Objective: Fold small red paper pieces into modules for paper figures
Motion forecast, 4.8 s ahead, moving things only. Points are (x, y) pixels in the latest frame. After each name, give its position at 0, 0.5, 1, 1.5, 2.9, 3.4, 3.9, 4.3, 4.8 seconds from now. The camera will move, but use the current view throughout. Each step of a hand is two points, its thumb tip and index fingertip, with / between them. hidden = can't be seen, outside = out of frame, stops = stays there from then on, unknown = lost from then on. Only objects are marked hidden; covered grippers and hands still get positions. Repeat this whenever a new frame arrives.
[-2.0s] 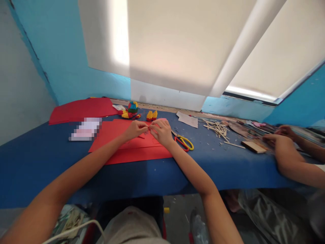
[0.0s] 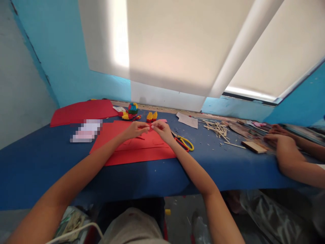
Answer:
left hand: (150, 129)/(150, 132) (149, 129)/(150, 132) (151, 131)/(149, 132) (149, 128)/(149, 131) (146, 124)/(145, 131) (150, 126)/(146, 133) (149, 125)/(148, 121) (149, 127)/(151, 126) (149, 127)/(150, 126)

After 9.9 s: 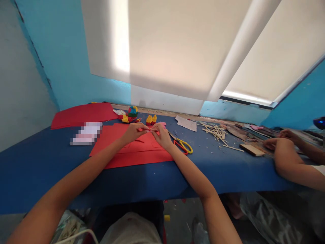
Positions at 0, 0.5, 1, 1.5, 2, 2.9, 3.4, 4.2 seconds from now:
narrow folded red paper strip: (140, 141) (140, 141) (144, 133) (148, 126) (148, 128) stops

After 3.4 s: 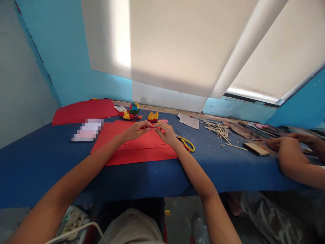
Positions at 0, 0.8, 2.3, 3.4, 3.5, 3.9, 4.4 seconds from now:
small red folded paper piece: (153, 126) (151, 127) (152, 127) (151, 127) (151, 127) (151, 127) (151, 135)
narrow folded red paper strip: (149, 127) (148, 127) (149, 128) (147, 127) (147, 127) (146, 127) (146, 134)
left hand: (150, 128)/(153, 129) (151, 129)/(150, 130) (149, 130)/(153, 129) (150, 129)/(151, 127) (150, 130)/(152, 127) (149, 131)/(151, 126) (137, 130)/(135, 133)
right hand: (156, 128)/(152, 128) (154, 129)/(150, 128) (153, 129)/(153, 130) (153, 127)/(153, 128) (153, 127)/(153, 128) (154, 126)/(153, 128) (161, 140)/(160, 138)

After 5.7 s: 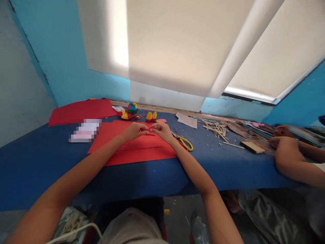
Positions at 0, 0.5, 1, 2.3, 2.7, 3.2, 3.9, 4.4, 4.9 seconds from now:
left hand: (150, 132)/(149, 134) (150, 134)/(148, 136) (151, 134)/(147, 138) (147, 123)/(147, 124) (149, 128)/(149, 130) (147, 130)/(147, 133) (149, 131)/(148, 133) (148, 124)/(148, 124) (149, 124)/(148, 125)

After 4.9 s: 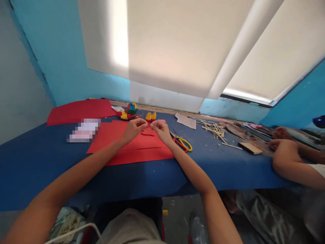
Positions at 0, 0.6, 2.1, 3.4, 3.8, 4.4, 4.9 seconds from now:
left hand: (148, 125)/(148, 125) (148, 124)/(146, 127) (145, 126)/(146, 129) (148, 127)/(148, 130) (150, 130)/(150, 133) (144, 129)/(145, 134) (145, 129)/(142, 134)
right hand: (151, 124)/(151, 127) (152, 126)/(151, 123) (152, 131)/(146, 130) (150, 129)/(149, 129) (151, 126)/(152, 128) (150, 127)/(151, 129) (148, 128)/(153, 126)

